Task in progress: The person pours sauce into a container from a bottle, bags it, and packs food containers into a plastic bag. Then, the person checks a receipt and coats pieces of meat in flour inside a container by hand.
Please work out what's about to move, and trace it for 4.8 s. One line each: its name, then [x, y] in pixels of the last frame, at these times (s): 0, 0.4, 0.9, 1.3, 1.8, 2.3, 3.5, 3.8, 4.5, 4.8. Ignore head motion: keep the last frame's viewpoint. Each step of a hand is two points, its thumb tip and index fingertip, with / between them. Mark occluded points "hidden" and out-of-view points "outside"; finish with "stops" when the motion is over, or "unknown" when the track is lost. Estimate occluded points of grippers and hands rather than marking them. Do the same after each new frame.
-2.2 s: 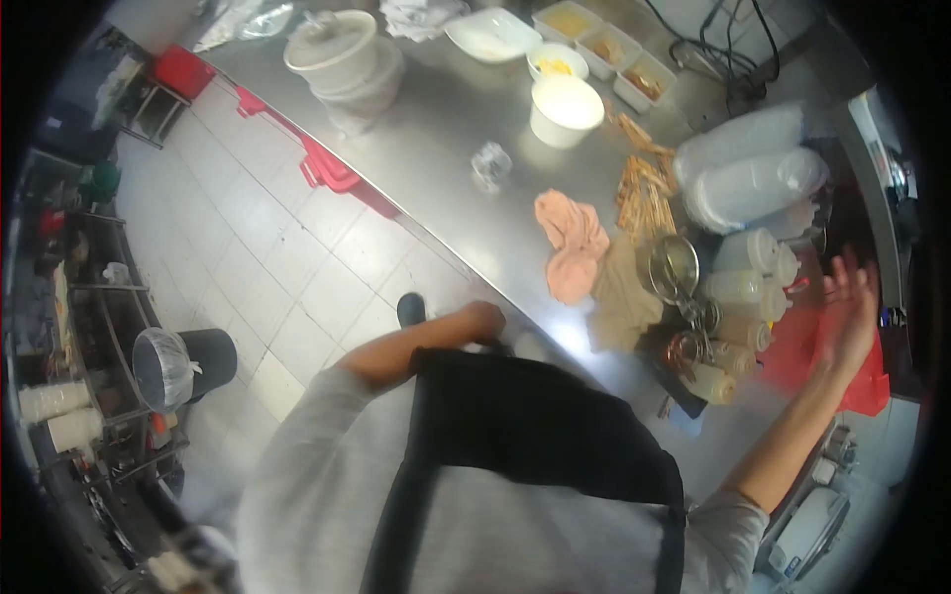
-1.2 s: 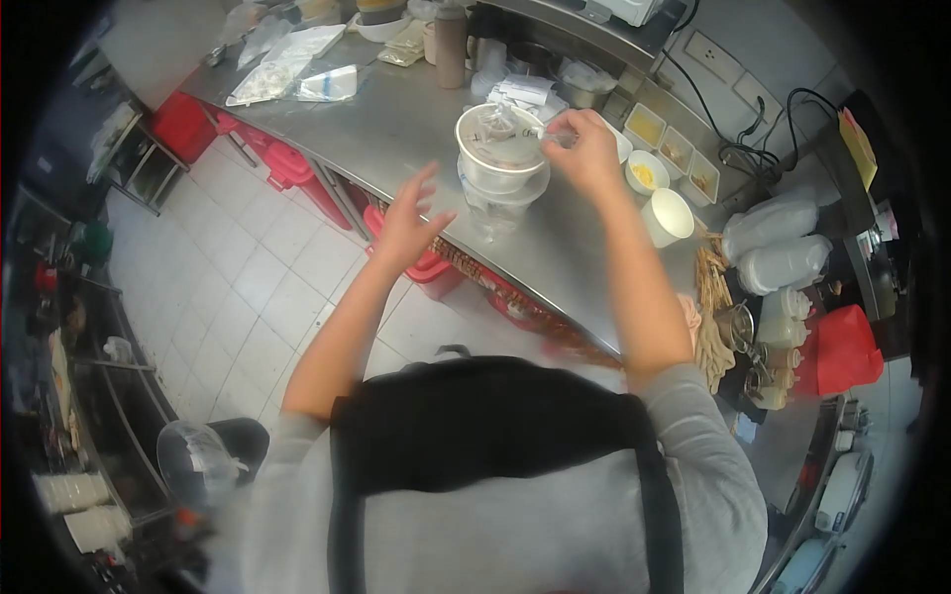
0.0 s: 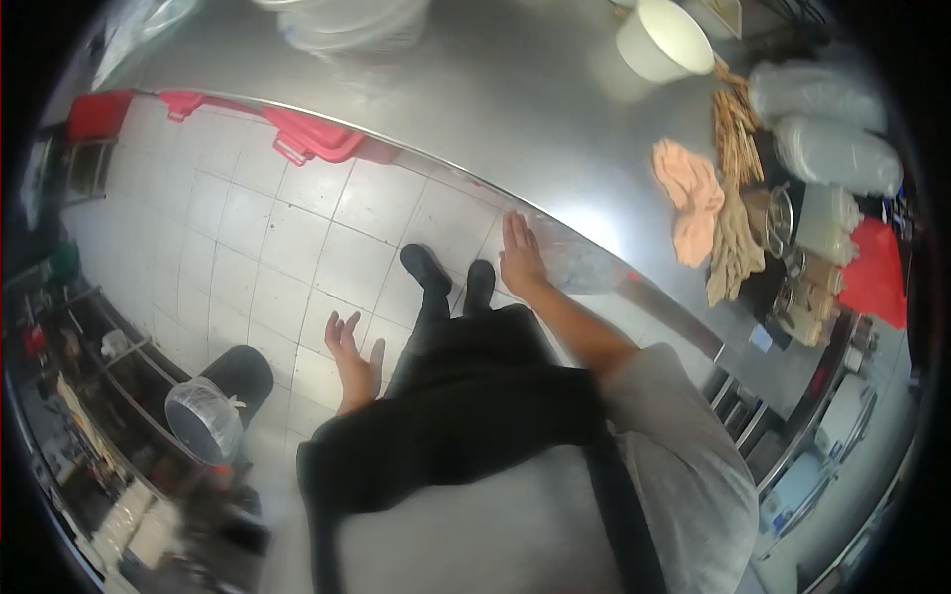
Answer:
red carrier bag: hidden hidden hidden hidden [656, 334] [657, 319] [630, 421] [638, 410] [555, 375] [524, 309]
left hand: [379, 344]/[357, 317] [396, 365]/[390, 343] [419, 341]/[422, 319] [428, 342]/[431, 319] [588, 376]/[629, 333] [600, 235]/[543, 125] [634, 406]/[642, 379] [618, 358]/[626, 346] [521, 324]/[501, 311] [446, 371]/[429, 312]
right hand: [507, 256]/[508, 225] [650, 290]/[649, 289] [636, 257]/[639, 248] [650, 258]/[653, 248] [625, 370]/[620, 363] [720, 352]/[718, 334] [657, 409]/[666, 396] [672, 417]/[679, 405] [615, 335]/[620, 308] [650, 238]/[639, 204]

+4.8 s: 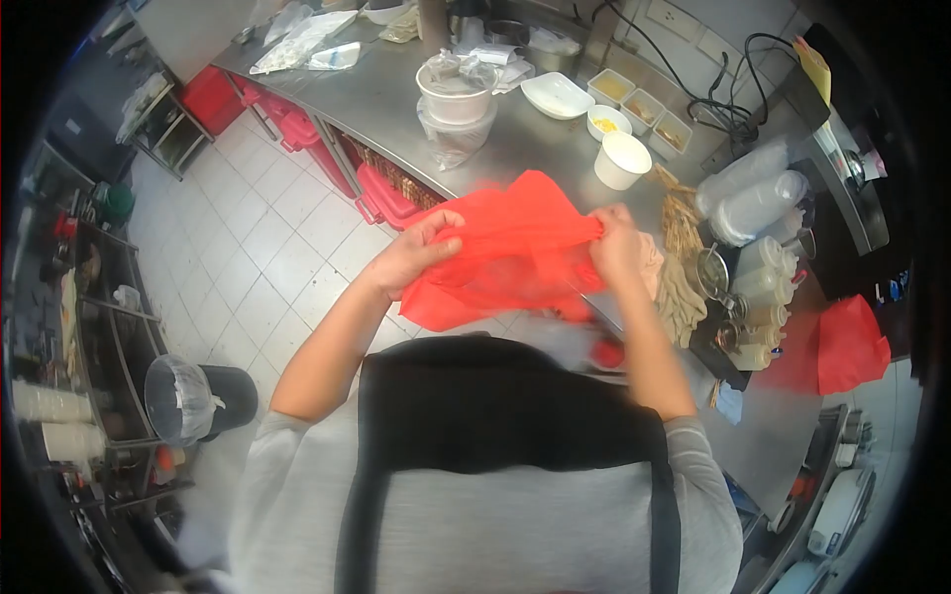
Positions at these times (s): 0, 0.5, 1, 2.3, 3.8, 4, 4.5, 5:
red carrier bag: [505, 252] [498, 231] [336, 156] [339, 76] [312, 95] [328, 74] [388, 114] [401, 102]
white lidded paper bowl with handwriting: [455, 89] [455, 89] [448, 84] [532, 99] hidden hidden [429, 93] [429, 93]
food container wrapped in clear plastic bag: [456, 134] [456, 134] [456, 134] [456, 134] [454, 118] [436, 104] [397, 82] [422, 100]
small clear bag of sauce: [470, 68] [470, 68] [440, 63] [542, 155] hidden hidden hidden [574, 197]
small clear plastic packet: [443, 68] [443, 68] hidden [524, 133] hidden hidden hidden hidden
left hand: [459, 243]/[459, 223] [427, 235]/[440, 222] [268, 177]/[273, 146] [301, 109]/[290, 87] [304, 135]/[283, 115] [324, 115]/[309, 93] [390, 125]/[384, 100] [395, 117]/[383, 73]
right hand: [586, 242]/[577, 218] [584, 230]/[574, 214] [427, 74]/[434, 46] [545, 90]/[540, 97] [466, 99]/[458, 91] [453, 83]/[451, 76] [418, 75]/[420, 69] [441, 100]/[448, 96]

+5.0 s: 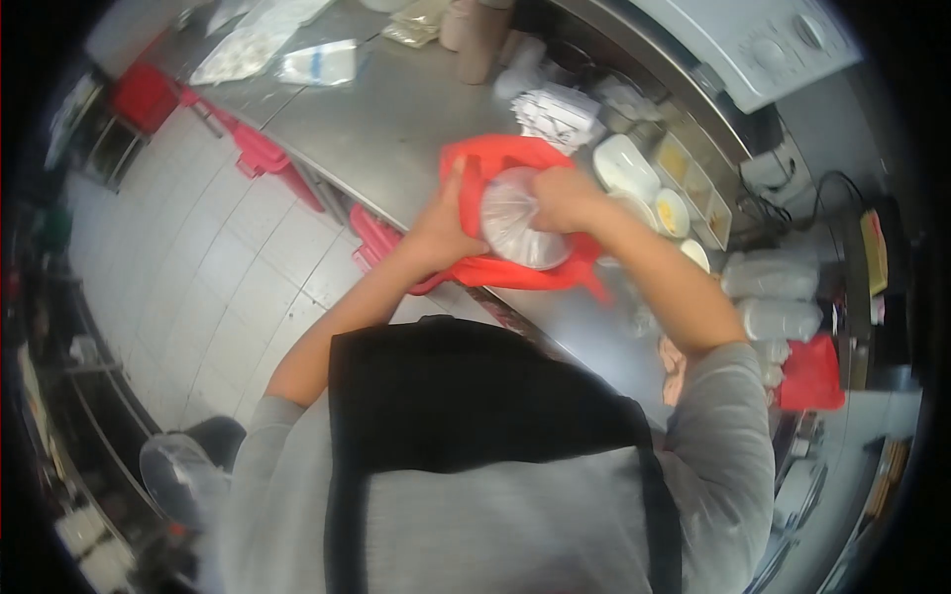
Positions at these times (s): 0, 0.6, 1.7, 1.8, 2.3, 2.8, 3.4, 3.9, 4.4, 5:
red carrier bag: [505, 238] [520, 273] [577, 267] [578, 268] [608, 265] [536, 268] [482, 215] stops
small clear bag of sauce: [642, 319] [642, 319] [642, 319] [642, 319] [648, 321] [624, 313] [600, 275] [555, 214] [538, 202] [519, 191]
small clear plastic packet: hidden hidden [660, 292] [662, 290] [665, 300] [634, 304] [603, 252] [546, 174] stops
white paper receipt: hidden hidden hidden hidden hidden hidden hidden hidden [798, 16] [582, 294]
left hand: [484, 246]/[455, 155] [437, 238]/[436, 181] [471, 231]/[472, 180] [467, 232]/[476, 193] [485, 256]/[502, 210] [462, 261]/[480, 221] [422, 248]/[426, 225] [256, 264]/[246, 243] [553, 245]/[594, 207] [512, 207]/[536, 194]
right hand: [543, 220]/[544, 205] [651, 256]/[640, 260] [664, 292]/[671, 297] [664, 305]/[669, 308] [658, 302]/[668, 298] [627, 310]/[629, 301] [522, 214]/[527, 150] unknown

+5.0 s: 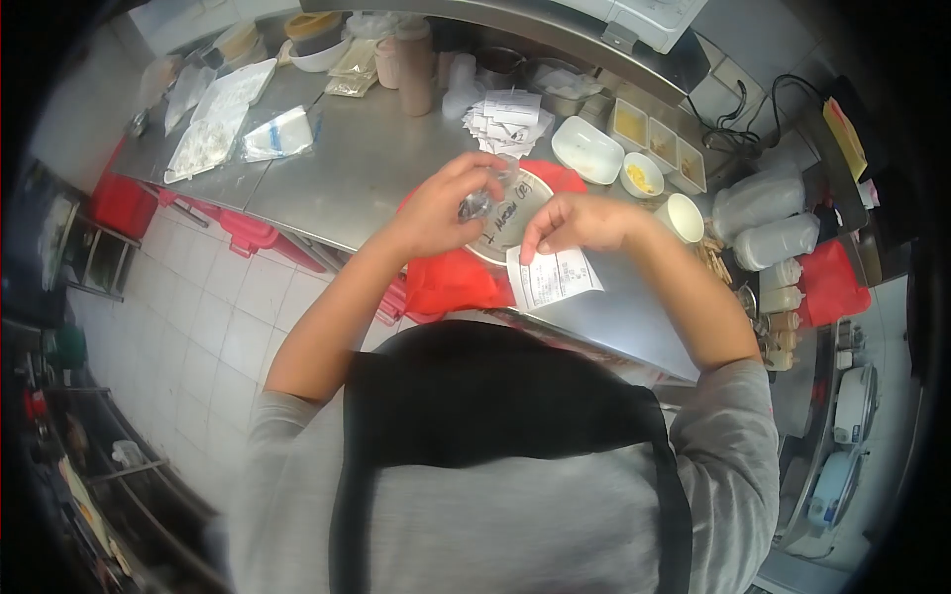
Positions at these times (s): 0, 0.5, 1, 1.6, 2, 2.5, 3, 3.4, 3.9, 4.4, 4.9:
red carrier bag: [461, 275] [461, 275] [461, 275] [460, 259] [477, 279] [538, 244] [548, 249] [545, 245] [512, 231] [464, 265] [461, 257]
small clear plastic packet: [502, 175] [500, 178] [499, 173] [522, 186] [522, 186] [522, 186] [522, 186] [522, 186] [522, 186] [522, 186] hidden
white paper receipt: [553, 276] [537, 271] [518, 266] [544, 262] [544, 262] [544, 262] [544, 262] [544, 262] [544, 262] [544, 262] hidden
left hand: [477, 219]/[493, 200] [472, 217]/[491, 196] [473, 220]/[491, 194] [428, 302]/[448, 271] [427, 349]/[450, 339] [514, 352]/[525, 338] [523, 332]/[543, 308] [504, 329]/[518, 303] [438, 136]/[457, 108] [402, 287]/[429, 260] [405, 248]/[431, 211]
right hand: [545, 255]/[526, 259] [530, 249]/[511, 252] [512, 240]/[503, 236] [600, 191]/[607, 173] [602, 208]/[595, 192] [622, 186]/[611, 177] [613, 280]/[591, 247] [605, 210]/[590, 196] [619, 108]/[570, 91] [527, 291]/[505, 284] [502, 306]/[495, 297]

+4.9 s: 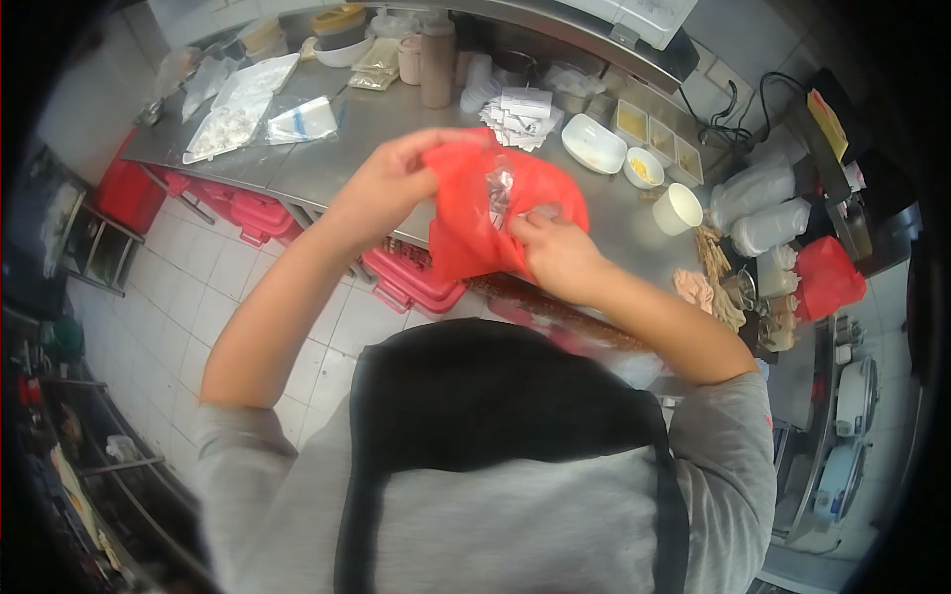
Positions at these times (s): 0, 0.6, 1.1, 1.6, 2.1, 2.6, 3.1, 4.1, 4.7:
red carrier bag: [490, 215] [545, 188] [754, 407] [772, 488] [837, 397] [826, 286] [820, 280] stops
left hand: [460, 175]/[482, 149] [510, 127]/[498, 22] [638, 346]/[666, 369] [746, 394]/[749, 407] [766, 400]/[762, 394] [726, 414]/[712, 402] [734, 439]/[719, 427] [584, 476]/[572, 461] [555, 388]/[539, 371]
right hand: [530, 258]/[523, 250] [675, 75]/[626, 60] [886, 438]/[878, 395] [847, 502]/[843, 475] [893, 392]/[887, 373] [870, 272]/[864, 264] [884, 245]/[880, 235] [849, 200]/[854, 179] unknown

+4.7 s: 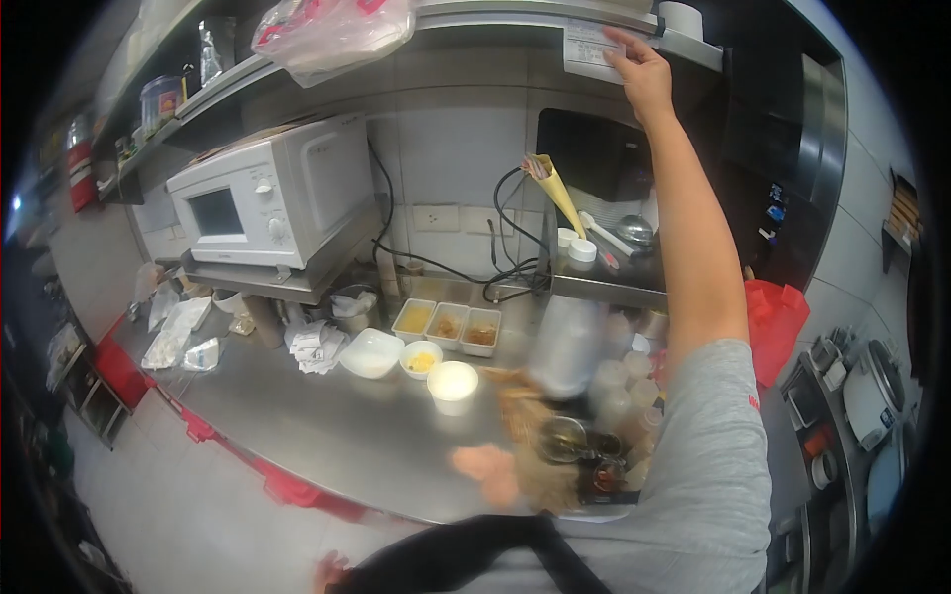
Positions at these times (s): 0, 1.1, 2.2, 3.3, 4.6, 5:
white paper receipt: [591, 52] [324, 392] hidden hidden hidden hidden
peach cleaning cloth: [487, 472] [487, 472] [433, 443] [448, 453] [303, 473] [337, 387]
white open paper cup: [453, 386] [453, 386] [453, 386] [398, 386] [280, 434] [247, 561]
left hand: [332, 559]/[329, 546] [320, 395]/[317, 380] [394, 395]/[395, 383] [391, 408]/[400, 401] [255, 429]/[262, 431] [221, 551]/[223, 553]
right hand: [606, 54]/[606, 32] [374, 457]/[363, 436] [439, 450]/[429, 436] [445, 441]/[437, 433] [314, 466]/[310, 468] [332, 402]/[329, 391]

